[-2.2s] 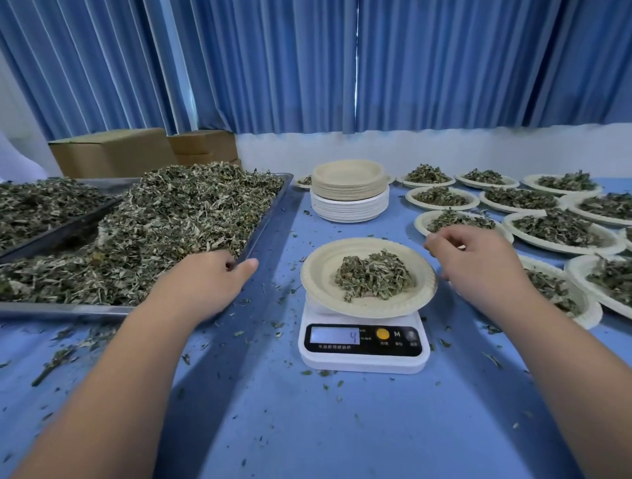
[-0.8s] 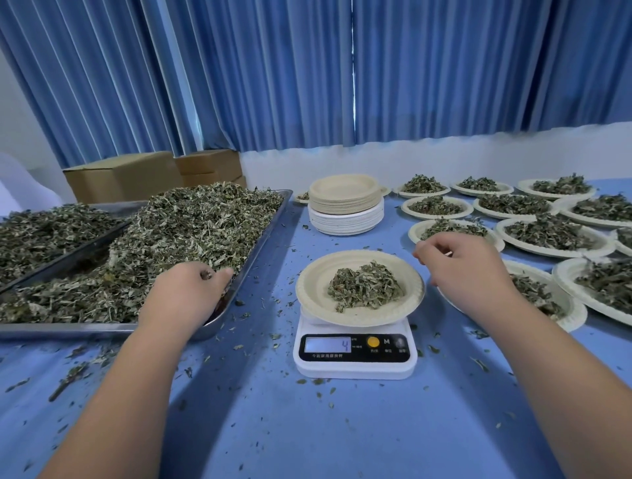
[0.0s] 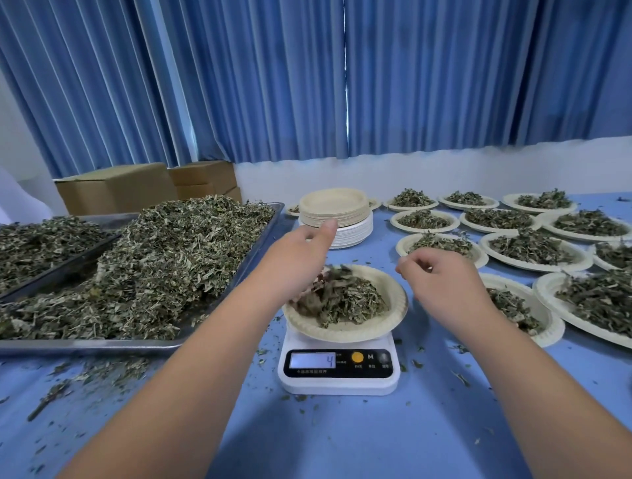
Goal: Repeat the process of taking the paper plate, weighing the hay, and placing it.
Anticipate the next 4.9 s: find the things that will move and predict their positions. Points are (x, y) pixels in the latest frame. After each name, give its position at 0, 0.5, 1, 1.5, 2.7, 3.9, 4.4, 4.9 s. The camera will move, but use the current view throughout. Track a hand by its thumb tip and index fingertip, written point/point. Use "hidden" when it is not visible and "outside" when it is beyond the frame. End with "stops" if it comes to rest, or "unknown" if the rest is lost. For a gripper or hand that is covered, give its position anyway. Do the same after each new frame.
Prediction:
pinch of dried hay: hidden hidden hidden hidden (345, 274) (242, 247) (193, 267) hidden
left hand: (334, 212)/(331, 232) (253, 294)/(265, 288) (232, 342)/(263, 324) (210, 347)/(246, 337) (349, 283)/(365, 278) (246, 238)/(259, 235) (199, 267)/(198, 249) (263, 270)/(274, 268)

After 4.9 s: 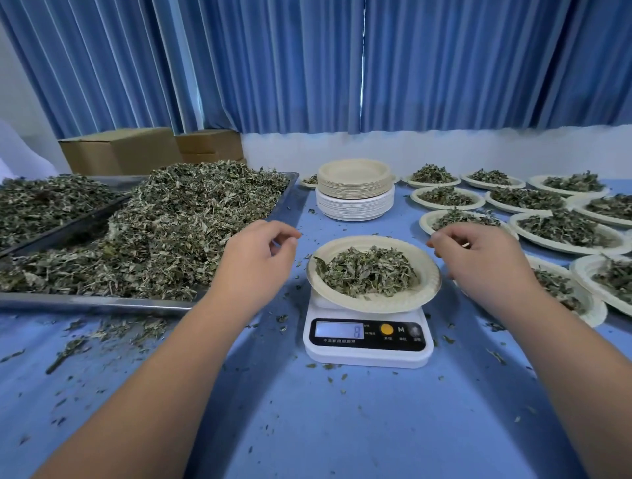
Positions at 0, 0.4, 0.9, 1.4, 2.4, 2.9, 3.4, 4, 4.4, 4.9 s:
beige paper plate: (374, 275) (374, 275) (374, 275) (378, 261) (499, 170) (592, 129) outside outside stops
left hand: (289, 235)/(299, 234) (283, 242)/(296, 245) (303, 252)/(296, 283) (312, 254)/(323, 265) (458, 163)/(463, 163) (547, 112)/(545, 119) (576, 132)/(578, 135) (570, 145)/(573, 150) (551, 107)/(557, 111) (380, 82)/(390, 86)
right hand: (435, 233)/(430, 253) (440, 235)/(432, 252) (446, 244)/(459, 274) (447, 254)/(450, 271) (556, 166)/(546, 169) outside outside outside outside (456, 75)/(441, 80)

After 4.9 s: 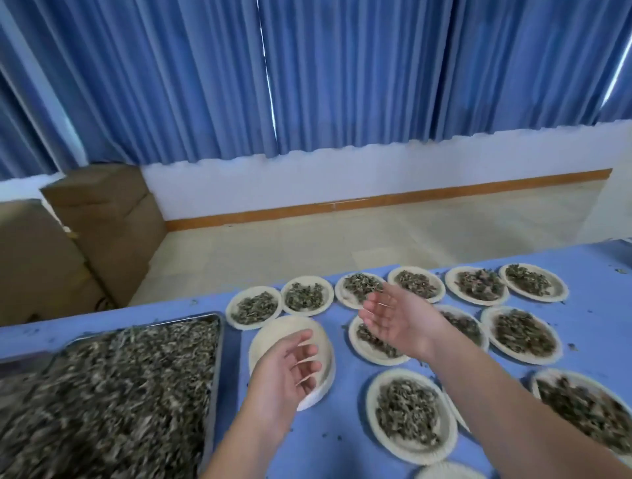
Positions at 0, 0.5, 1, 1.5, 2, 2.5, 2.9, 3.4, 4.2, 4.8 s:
beige paper plate: (288, 346) (288, 346) (288, 346) (288, 346) (288, 346) (284, 351) (282, 353) (291, 362) outside outside
left hand: (304, 340)/(316, 337) outside/(270, 476) outside outside outside outside outside outside outside outside
right hand: (379, 286)/(366, 300) (324, 383)/(315, 396) outside (339, 463)/(336, 461) (296, 393)/(292, 401) (295, 391)/(296, 388) (293, 384)/(298, 393) (314, 387)/(311, 398) outside outside

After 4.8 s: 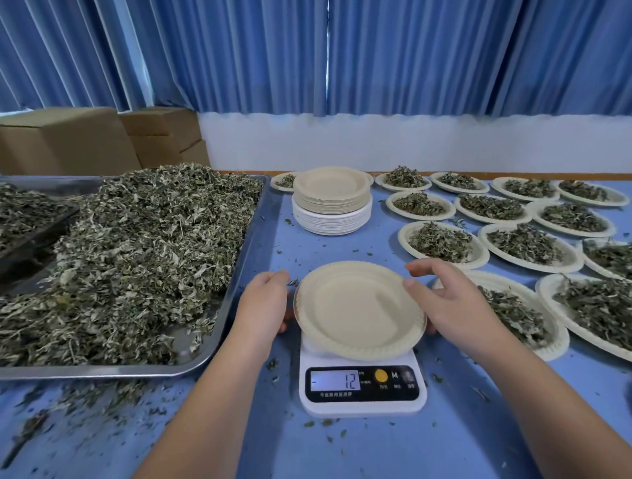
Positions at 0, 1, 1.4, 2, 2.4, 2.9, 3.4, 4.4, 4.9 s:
handful of dried hay: hidden hidden hidden (192, 300) (192, 329) (195, 342) (192, 308) (365, 316) (365, 316)
left hand: (285, 272)/(289, 274) (275, 257)/(281, 255) (247, 260)/(229, 256) (231, 263)/(220, 279) (231, 322)/(223, 305) (232, 341)/(197, 353) (226, 300)/(215, 314) (324, 274)/(313, 258) (190, 294)/(164, 306)
right hand: (403, 278)/(403, 267) (416, 272)/(415, 264) (419, 270)/(418, 260) (422, 271)/(417, 258) (417, 275)/(411, 264) (416, 277)/(409, 271) (419, 275)/(412, 273) (422, 275)/(416, 276) (426, 276)/(417, 276)

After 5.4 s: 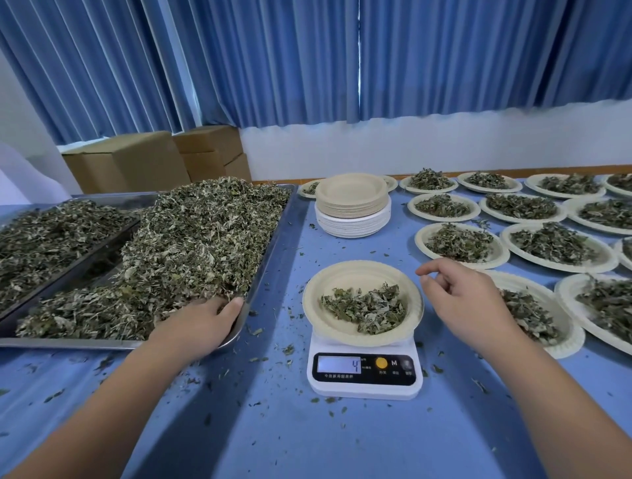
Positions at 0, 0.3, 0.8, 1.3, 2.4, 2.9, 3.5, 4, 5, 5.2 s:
handful of dried hay: (210, 307) (228, 316) (218, 299) (238, 255) (353, 293) (353, 293) (353, 293) hidden hidden hidden
pinch of dried hay: hidden hidden hidden hidden hidden hidden hidden (338, 277) (226, 251) hidden
left hand: (240, 295)/(230, 303) (255, 311)/(244, 314) (235, 292)/(240, 300) (249, 246)/(256, 251) (296, 251)/(306, 242) (285, 268)/(294, 261) (334, 268)/(351, 251) (341, 285)/(359, 272) (242, 255)/(241, 230) (319, 258)/(328, 248)
right hand: (421, 277)/(415, 279) (420, 278)/(412, 281) (422, 278)/(416, 289) (423, 278)/(416, 291) (419, 280)/(413, 292) (420, 280)/(412, 290) (417, 277)/(409, 280) (419, 276)/(415, 283) (425, 278)/(419, 290) (425, 276)/(421, 288)

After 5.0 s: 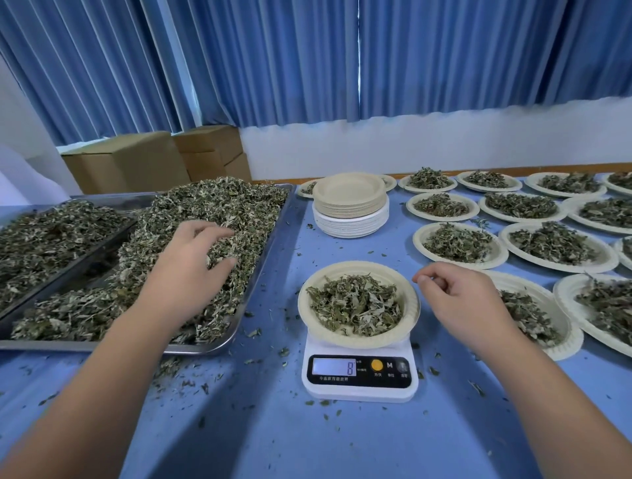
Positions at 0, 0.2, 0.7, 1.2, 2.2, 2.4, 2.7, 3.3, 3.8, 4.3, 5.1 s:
beige paper plate: (358, 304) (358, 304) (358, 304) (358, 304) (358, 304) (358, 304) (358, 304) (358, 304) (355, 304) (412, 259) outside
pinch of dried hay: hidden hidden (357, 280) (349, 263) (251, 257) (292, 260) (307, 250) (210, 281) hidden hidden hidden
left hand: (236, 257)/(236, 231) (314, 259)/(323, 249) (364, 294)/(376, 279) (356, 269)/(370, 267) (252, 252)/(261, 245) (289, 253)/(300, 247) (301, 241)/(315, 237) (224, 282)/(228, 269) (306, 290)/(306, 296) (352, 261)/(365, 259) (573, 142)/(577, 137)
right hand: (421, 278)/(415, 291) (422, 277)/(417, 289) (422, 276)/(419, 289) (423, 276)/(418, 290) (420, 281)/(414, 293) (420, 279)/(414, 293) (422, 278)/(416, 292) (421, 279)/(412, 289) (417, 289)/(422, 322) (479, 263)/(469, 271) outside

